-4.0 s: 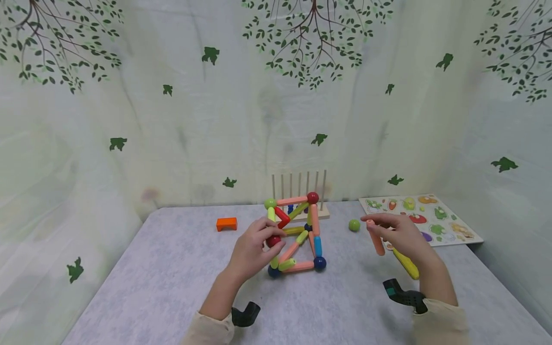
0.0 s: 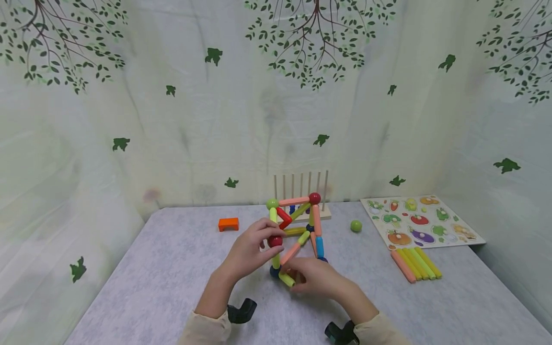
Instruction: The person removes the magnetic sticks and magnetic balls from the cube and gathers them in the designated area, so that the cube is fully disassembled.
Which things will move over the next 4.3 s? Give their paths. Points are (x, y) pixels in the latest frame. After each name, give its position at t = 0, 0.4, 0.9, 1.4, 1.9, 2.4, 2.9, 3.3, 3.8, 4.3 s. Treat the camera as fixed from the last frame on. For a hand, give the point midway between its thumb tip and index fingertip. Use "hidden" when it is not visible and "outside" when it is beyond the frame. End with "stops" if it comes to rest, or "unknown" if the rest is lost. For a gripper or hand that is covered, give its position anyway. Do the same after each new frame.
short lime magnetic stick: (286, 279) (287, 285) (291, 285) (329, 269) (354, 265) (369, 263) (361, 282) (345, 295) (339, 304) (339, 304)
right hand: (277, 283) (276, 288) (282, 286) (319, 263) (343, 255) (356, 255) (345, 273) (329, 283) (324, 289) (308, 241)

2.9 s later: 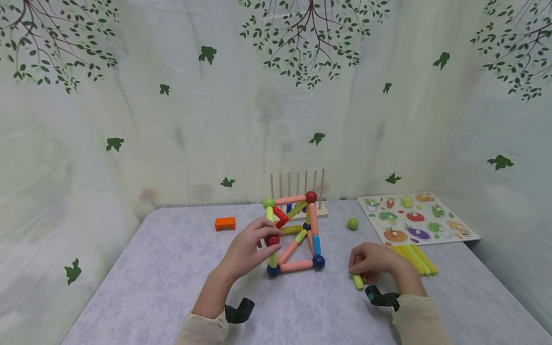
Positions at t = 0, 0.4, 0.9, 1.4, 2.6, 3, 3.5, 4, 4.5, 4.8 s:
short lime magnetic stick: (357, 280) (342, 293) (336, 302) stops
short red magnetic stick: (280, 214) (280, 214) (280, 214) (280, 214) (280, 214) (288, 215) (310, 230) (330, 251) (344, 285) (345, 295)
right hand: (342, 271) (326, 281) (321, 287) (304, 240) (269, 213) (277, 215) (300, 231) (319, 249) (330, 279) (330, 287)

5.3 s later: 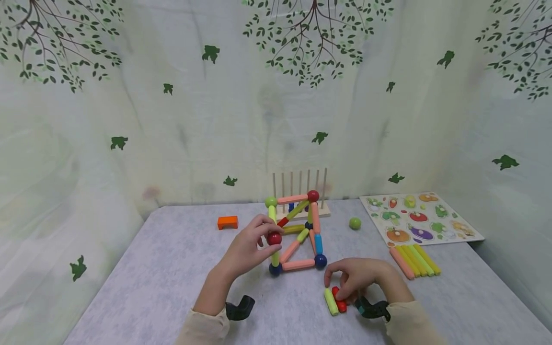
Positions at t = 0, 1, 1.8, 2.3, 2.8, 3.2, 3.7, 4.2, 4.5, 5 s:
short lime magnetic stick: (331, 301) (322, 310) stops
short red magnetic stick: (340, 300) (332, 312) stops
short blue magnetic stick: (319, 244) (319, 244) (318, 244) (319, 243) (322, 244) (326, 243) (333, 240) (335, 247) (331, 266) (314, 288)
right hand: (321, 291) (306, 298) (312, 242) (307, 247) (310, 247) (312, 248) (316, 242) (320, 252) (315, 264) (300, 277)

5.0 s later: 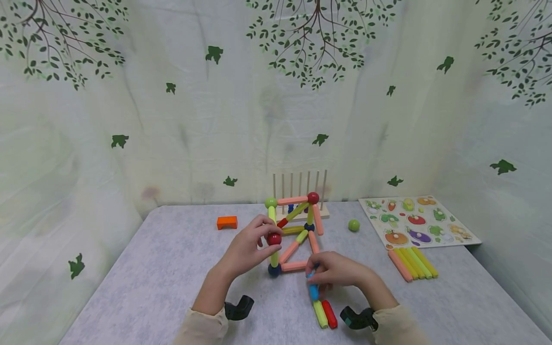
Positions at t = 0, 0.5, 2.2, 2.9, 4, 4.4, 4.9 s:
short blue magnetic stick: (313, 288) (310, 309) (316, 321) stops
long pink magnetic stick: (318, 219) (318, 219) (318, 219) (317, 219) (324, 218) (324, 217) (329, 217)
right hand: (299, 278) (294, 295) (307, 249) (308, 209) (310, 209) stops

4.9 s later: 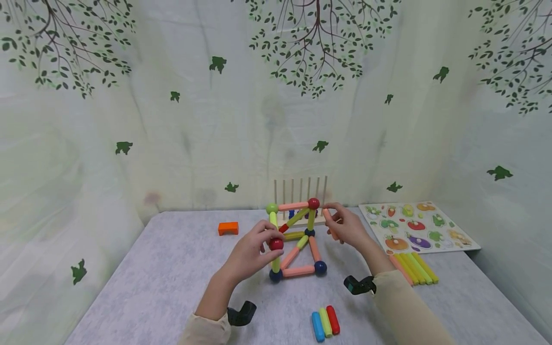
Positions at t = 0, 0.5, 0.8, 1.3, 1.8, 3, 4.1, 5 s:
long pink magnetic stick: (330, 222) (345, 244) (359, 253) (378, 264) (394, 274) stops
right hand: (315, 214) (330, 230) (342, 239) (357, 251) (368, 259) (309, 268) (320, 255) (297, 277)

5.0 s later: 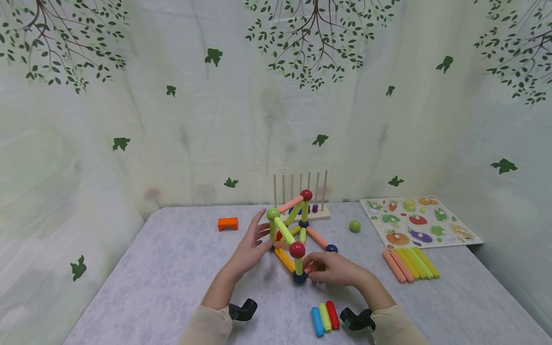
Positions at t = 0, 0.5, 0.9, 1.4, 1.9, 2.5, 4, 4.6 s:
magnetic stick-and-ball cube: (298, 239) (298, 238) (293, 238) (290, 244) stops
left hand: (262, 224) (262, 230) (263, 239) (263, 256) (255, 257) (274, 238) stops
right hand: (297, 272) (298, 272) (300, 270) (303, 268) (308, 256) (309, 235) (306, 229) (303, 234)

